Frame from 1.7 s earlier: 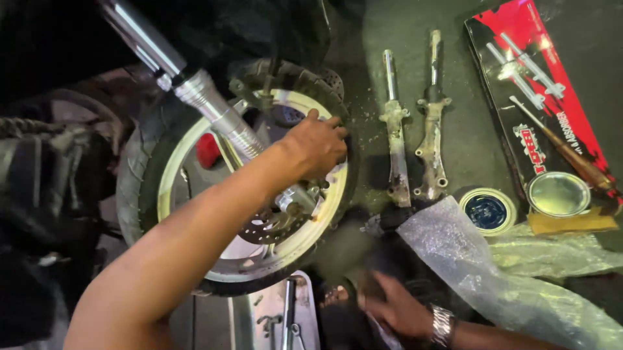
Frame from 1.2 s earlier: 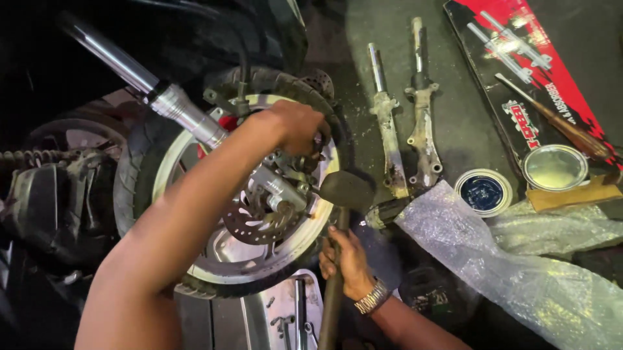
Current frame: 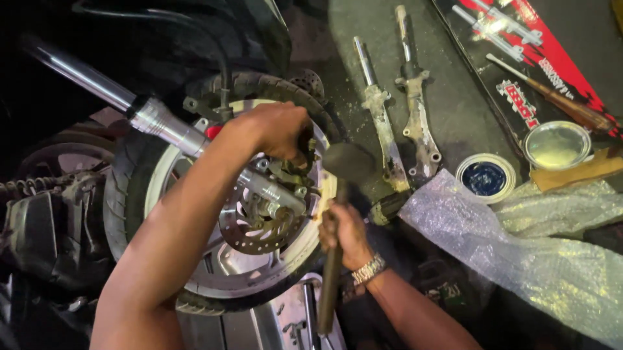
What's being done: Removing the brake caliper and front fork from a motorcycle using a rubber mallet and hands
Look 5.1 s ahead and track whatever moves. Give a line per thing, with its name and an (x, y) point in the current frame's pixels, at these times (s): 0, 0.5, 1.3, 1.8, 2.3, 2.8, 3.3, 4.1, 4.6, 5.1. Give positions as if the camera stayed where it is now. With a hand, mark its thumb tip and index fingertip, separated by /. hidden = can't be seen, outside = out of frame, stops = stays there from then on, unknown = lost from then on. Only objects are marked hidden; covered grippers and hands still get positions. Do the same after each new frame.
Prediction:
black rubber mallet: (344, 190) (345, 186) (346, 191) (340, 196) (339, 196) (338, 195) (344, 189) (337, 186) (351, 200) (349, 187)
brake caliper: (290, 160) (293, 158) (295, 157) (293, 158) (294, 156) (295, 155) (300, 152) (289, 155) (298, 156) (297, 156)
left hand: (304, 172)/(302, 147) (304, 173)/(302, 150) (303, 175)/(303, 150) (301, 171)/(299, 147) (298, 174)/(299, 149) (300, 172)/(297, 149) (301, 170)/(301, 150) (280, 164)/(295, 146) stops
right hand: (326, 204)/(330, 224) (330, 206)/(335, 227) (334, 211)/(337, 220) (331, 217)/(332, 223) (331, 221)/(334, 225) (331, 218)/(333, 223) (336, 213)/(339, 216) (333, 209)/(342, 198) (341, 218)/(338, 228) (333, 210)/(335, 219)

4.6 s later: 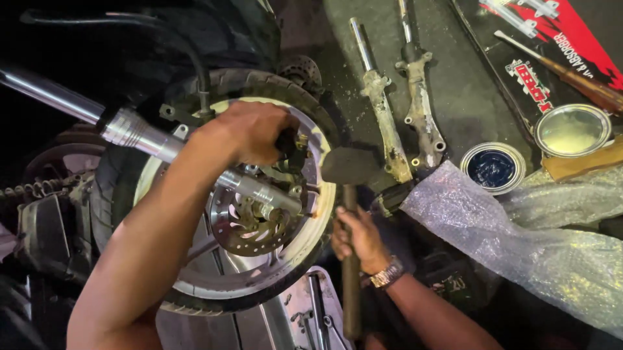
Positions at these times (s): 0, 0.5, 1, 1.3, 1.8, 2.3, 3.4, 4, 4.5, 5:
black rubber mallet: (349, 192) (346, 179) (371, 136) (364, 125) (360, 131) (349, 143) (345, 175) (328, 177) (350, 200) (332, 199)
left hand: (274, 159)/(281, 144) (273, 160)/(281, 144) (266, 157)/(282, 140) (260, 154)/(288, 105) (258, 153)/(288, 105) (267, 157)/(290, 132) (265, 156)/(271, 143) (269, 155)/(280, 143) (265, 156)/(280, 145) (266, 158)/(275, 146)
right hand: (339, 211)/(336, 221) (329, 204)/(332, 213) (359, 160)/(362, 173) (360, 154)/(372, 169) (357, 160)/(370, 168) (349, 175)/(360, 184) (332, 202)/(338, 196) (319, 203)/(327, 200) (344, 214)/(341, 224) (327, 223)/(330, 238)

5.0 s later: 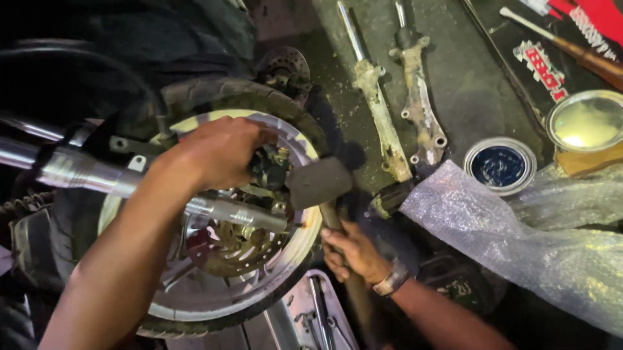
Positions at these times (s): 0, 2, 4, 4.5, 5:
black rubber mallet: (327, 204) (457, 261) hidden hidden hidden
left hand: (247, 171)/(258, 156) (226, 151)/(275, 127) unknown
right hand: (322, 231)/(327, 245) (507, 264)/(508, 264) (247, 174)/(260, 150) (250, 175)/(263, 152) (259, 193)/(266, 157)

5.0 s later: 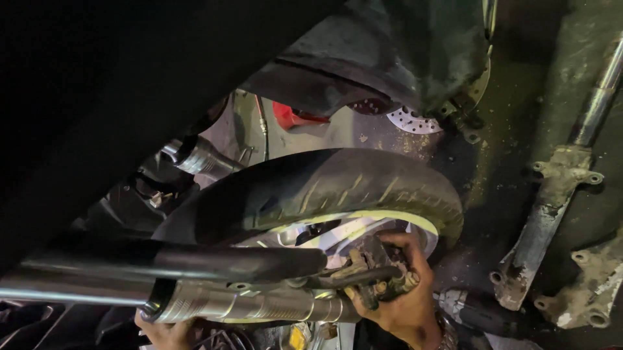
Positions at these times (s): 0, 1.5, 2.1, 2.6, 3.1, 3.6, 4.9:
motorcycle front wheel with fork: hidden (288, 256) (276, 302) (286, 284) (290, 268) (291, 256) hidden
right hand: (351, 290)/(378, 243) (347, 286)/(372, 249) (348, 283)/(373, 249) (334, 277)/(367, 236) (334, 273)/(368, 234) (353, 293)/(375, 242) (348, 282)/(371, 240)

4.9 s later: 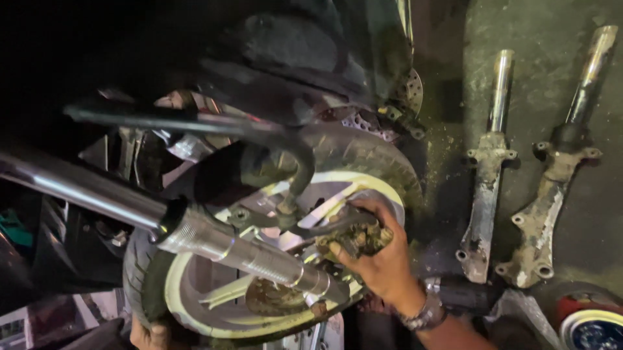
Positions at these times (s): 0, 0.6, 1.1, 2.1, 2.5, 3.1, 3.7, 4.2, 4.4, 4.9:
brake caliper: (352, 236) (354, 228) (363, 224) (362, 226) (358, 236) (362, 236) (363, 237) (369, 230) (418, 211) (394, 296)
right hand: (333, 246)/(349, 207) (362, 250)/(354, 235) (367, 233)/(362, 217) (362, 235)/(362, 227) (352, 248)/(353, 210) (357, 248)/(356, 213) (362, 247)/(357, 218) (366, 237)/(372, 206) (410, 223)/(415, 210) (418, 285)/(373, 267)

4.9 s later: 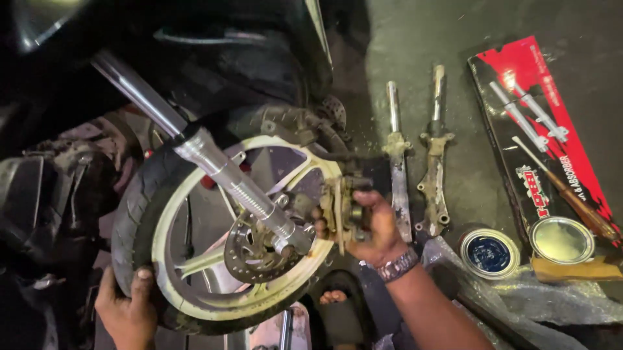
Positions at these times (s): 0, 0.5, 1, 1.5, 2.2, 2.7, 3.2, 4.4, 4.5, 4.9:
brake caliper: (343, 211) (342, 220) (341, 217) (340, 219) (342, 218) (342, 219) (340, 222) (340, 222) (340, 223) (330, 244)
motorcycle front wheel with fork: (232, 219) (234, 220) (236, 219) (236, 220) (235, 219) (237, 219) (236, 220) (235, 220) (234, 220) (224, 229)
left hand: (144, 271)/(137, 275) (148, 271)/(142, 280) (150, 274)/(145, 272) (150, 277)/(146, 275) (152, 279)/(147, 272) (154, 281)/(149, 278) (154, 281)/(149, 274) (153, 284)/(149, 278) (151, 285)/(137, 274) outside/(253, 259)
right hand: (356, 196)/(325, 194) (361, 197)/(318, 214) (364, 188)/(311, 216) (362, 191)/(309, 218) (366, 187)/(309, 221) (366, 189)/(309, 225) (363, 191)/(309, 223) (363, 193)/(311, 225) (363, 194)/(311, 226) (349, 221)/(302, 231)

